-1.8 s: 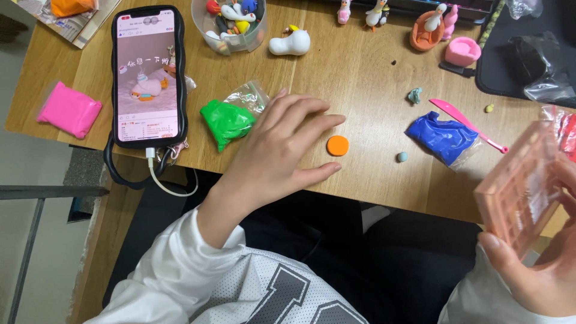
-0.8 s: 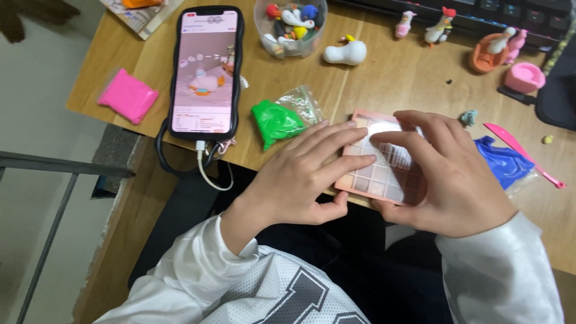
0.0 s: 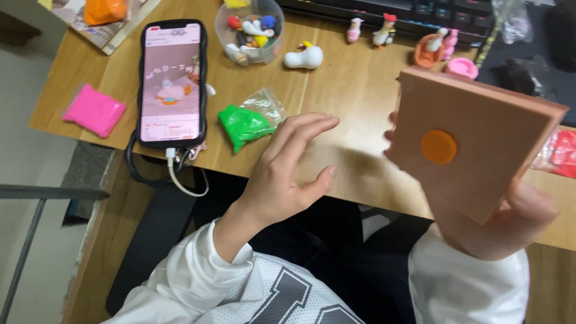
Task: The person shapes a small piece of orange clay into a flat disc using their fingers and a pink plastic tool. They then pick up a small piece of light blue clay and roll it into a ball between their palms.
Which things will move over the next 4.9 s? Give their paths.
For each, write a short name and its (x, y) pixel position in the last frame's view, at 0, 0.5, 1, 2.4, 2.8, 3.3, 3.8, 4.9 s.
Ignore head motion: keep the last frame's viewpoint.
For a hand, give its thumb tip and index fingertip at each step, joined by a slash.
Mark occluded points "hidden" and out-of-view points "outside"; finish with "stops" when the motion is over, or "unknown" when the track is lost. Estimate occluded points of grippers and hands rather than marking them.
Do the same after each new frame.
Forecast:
small orange clay piece: (438, 146) (425, 161) (404, 183) (400, 176) (396, 175) (397, 178) (401, 187) (396, 195)
peach eyeshadow palette: (468, 140) (443, 158) (495, 184) outside stops
left hand: (331, 164)/(333, 124) (428, 178)/(440, 138) (410, 195)/(398, 156) (399, 175)/(396, 142) (393, 168)/(393, 137) (391, 172)/(396, 142) (391, 181)/(419, 195) (383, 185)/(418, 201)
right hand: (506, 172)/(453, 93) (502, 178)/(444, 120) (530, 233)/(509, 157) (380, 185)/(406, 152) (373, 185)/(398, 157) (376, 181)/(398, 159) (387, 201)/(400, 164) (380, 212)/(396, 167)

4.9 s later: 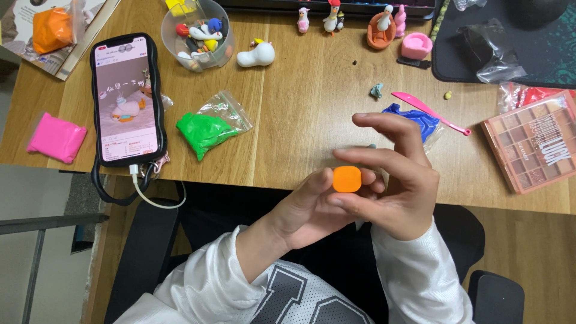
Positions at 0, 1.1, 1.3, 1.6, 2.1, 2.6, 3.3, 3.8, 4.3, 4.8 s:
small orange clay piece: (347, 179) (345, 183) (344, 186) (343, 183) (343, 187) (345, 189) (357, 180) (348, 165) (351, 166) (360, 182)
left hand: (329, 171)/(370, 182) (325, 179)/(365, 196) (322, 178)/(366, 197) (324, 176)/(364, 193) (323, 174)/(366, 188) (326, 179)/(371, 194) (330, 172)/(367, 175) (344, 169)/(361, 170) (349, 171)/(361, 179) (348, 179)/(362, 190)
right hand: (331, 199)/(342, 151) (327, 207)/(340, 160) (327, 207)/(340, 163) (330, 205)/(345, 158) (323, 201)/(338, 166) (325, 205)/(339, 166) (337, 191)/(351, 158) (352, 193)/(380, 144) (344, 206)/(372, 148) (349, 196)/(408, 141)

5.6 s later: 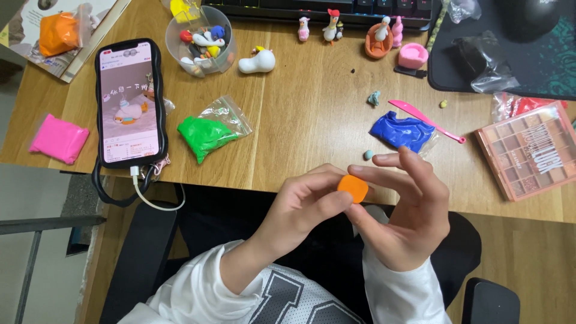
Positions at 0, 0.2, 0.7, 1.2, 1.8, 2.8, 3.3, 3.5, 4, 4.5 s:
small orange clay piece: (353, 188) (348, 187) (342, 179) (334, 176) (339, 182) (333, 187) (332, 186) (332, 179) (332, 165) (322, 172)
left hand: (348, 196)/(368, 191) (349, 192)/(364, 191) (346, 186)/(354, 185) (340, 184)/(347, 182) (335, 181)/(345, 182) (324, 174)/(352, 194) (316, 179)/(350, 190) (328, 179)/(341, 176) (325, 166)/(343, 164) (316, 175)/(330, 169)
right hand: (342, 201)/(406, 157) (340, 204)/(407, 166) (339, 188)/(402, 168) (330, 185)/(381, 174) (327, 192)/(381, 162) (319, 202)/(387, 165) (326, 199)/(390, 165) (331, 188)/(388, 171) (306, 255)/(397, 175) (313, 186)/(363, 155)

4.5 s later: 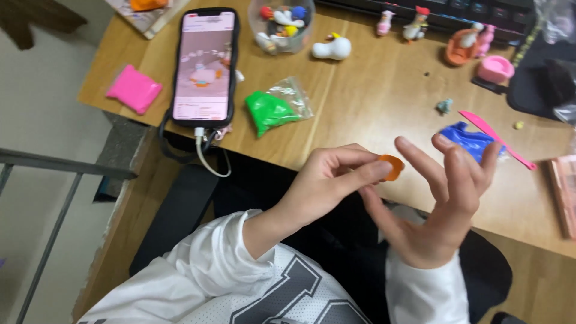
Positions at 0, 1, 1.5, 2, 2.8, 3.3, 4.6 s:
small orange clay piece: (390, 167) (369, 138) stops
small light blue clay ball: (426, 162) (426, 162) (426, 162) (426, 162) (426, 162) (440, 159) hidden
left hand: (386, 169)/(397, 167) (367, 160)/(356, 121) (366, 147)/(384, 114) (376, 181)/(380, 134) (359, 259)/(394, 263) outside (362, 157)/(360, 115)
right hand: (376, 179)/(455, 156) (466, 176)/(492, 181) (507, 167)/(511, 176) (489, 103)/(504, 110) (490, 102)/(490, 107) (442, 160)/(451, 159) (372, 144)/(379, 126)

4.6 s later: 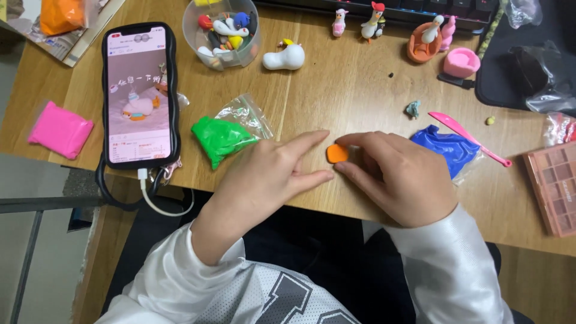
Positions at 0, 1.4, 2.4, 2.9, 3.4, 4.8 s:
pink plastic clay knife: (469, 137) (465, 157) (488, 238) (379, 190) (365, 183) (398, 197)
left hand: (331, 180)/(324, 132) (337, 161)/(335, 142) (361, 178)/(330, 137) (342, 165)/(340, 139) (345, 162)/(338, 145) (337, 167)/(338, 149)
right hand: (340, 165)/(346, 142) (475, 162)/(493, 179) (482, 259)/(517, 248) (378, 207)/(385, 208) (364, 202)/(373, 198) (394, 214)/(402, 207)

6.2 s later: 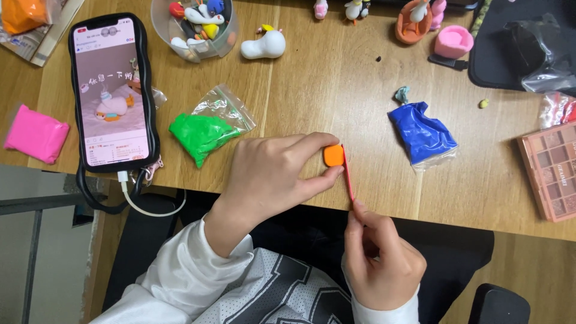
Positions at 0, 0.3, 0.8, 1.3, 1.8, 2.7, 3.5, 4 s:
small orange clay piece: (334, 156) (333, 155) (332, 156) (333, 165) (338, 164) (340, 169) (340, 169) (346, 167)
pink plastic clay knife: (351, 191) (353, 186) (358, 187) (377, 189) (360, 191) (382, 197) (380, 195) (369, 195)
left hand: (336, 165)/(331, 144) (337, 164)/(332, 144) (337, 164)/(330, 145) (346, 178)/(317, 150) (337, 172)/(338, 151) (353, 179)/(314, 159) (353, 187)/(318, 162) (344, 173)/(342, 157)
right hand: (356, 215)/(355, 208) (361, 210)/(360, 206) (365, 210)/(365, 199) (382, 210)/(385, 200) (367, 215)/(369, 206) (386, 218)/(389, 209) (386, 215)/(388, 204) (376, 218)/(377, 207)

